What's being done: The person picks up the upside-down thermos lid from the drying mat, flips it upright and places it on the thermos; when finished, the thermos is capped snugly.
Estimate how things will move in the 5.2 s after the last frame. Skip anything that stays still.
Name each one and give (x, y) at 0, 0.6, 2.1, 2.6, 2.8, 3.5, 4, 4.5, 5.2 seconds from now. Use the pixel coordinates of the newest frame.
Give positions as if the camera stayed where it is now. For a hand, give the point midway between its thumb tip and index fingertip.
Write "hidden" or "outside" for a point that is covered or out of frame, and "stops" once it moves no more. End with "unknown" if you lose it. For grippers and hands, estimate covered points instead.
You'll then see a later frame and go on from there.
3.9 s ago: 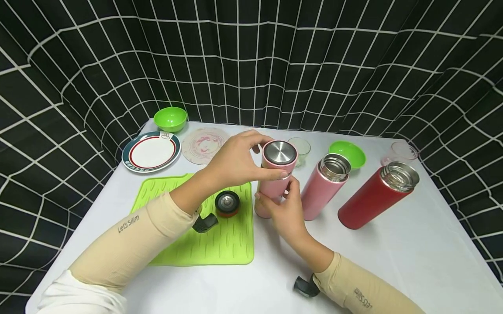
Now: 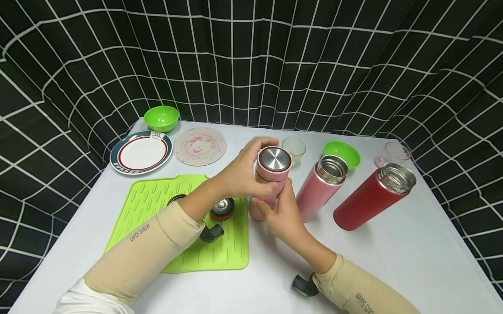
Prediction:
pink thermos lid with steel top: (178, 200) (178, 200) (178, 200) (178, 200) (178, 200) (178, 200) (178, 200) (180, 205) (244, 251)
left hand: (283, 163) (282, 160) (280, 163) (281, 164) (285, 166) (275, 166) (203, 192) (186, 210) (249, 251)
right hand: (267, 188) (268, 189) (266, 189) (267, 189) (267, 191) (270, 194) (275, 234) (284, 238) (258, 241)

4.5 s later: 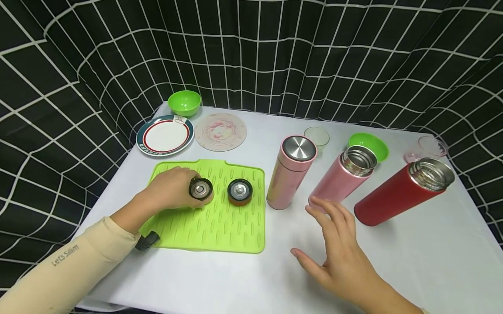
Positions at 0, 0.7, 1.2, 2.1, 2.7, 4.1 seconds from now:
pink thermos lid with steel top: (201, 190) (265, 239) (286, 220) (291, 223) (297, 207) (332, 217)
plain pink thermos bottle: (342, 180) (342, 180) (342, 180) (342, 180) (328, 212) (308, 236)
left hand: (206, 195) (269, 240) (287, 231) (296, 231) (301, 214) (332, 220)
right hand: (305, 230) (278, 231) (295, 224) unknown

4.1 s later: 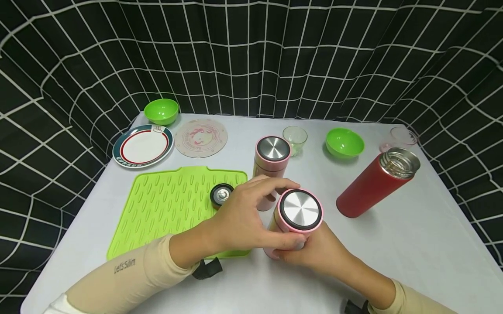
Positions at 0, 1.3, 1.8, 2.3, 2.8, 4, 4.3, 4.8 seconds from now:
right hand: (279, 245) (282, 237) (281, 238) (281, 237) (280, 235) (282, 242) stops

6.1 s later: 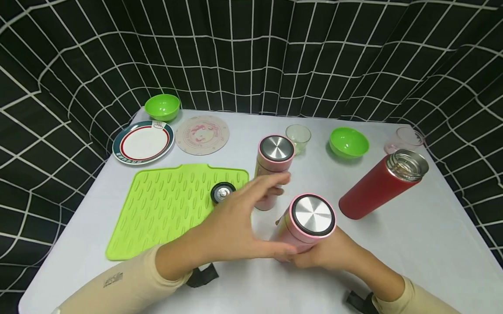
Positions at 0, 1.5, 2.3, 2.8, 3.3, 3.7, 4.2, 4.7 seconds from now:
pink thermos lid with steel top: (311, 218) (337, 156) stops
red thermos lid with steel top: (222, 194) (222, 199) (264, 249) (272, 237) (261, 219) (258, 216) (267, 207) (307, 204)
plain pink thermos bottle: (294, 238) (319, 180) stops
red thermos bottle: (381, 185) (381, 185) (381, 185) (381, 185) (381, 185) (378, 186) (325, 222) (289, 225)
left hand: (295, 213) (230, 204) (271, 254) (283, 244) (273, 227) (269, 224) (281, 214) (316, 208)
right hand: (291, 243) (324, 211) (275, 244) (288, 246) unknown

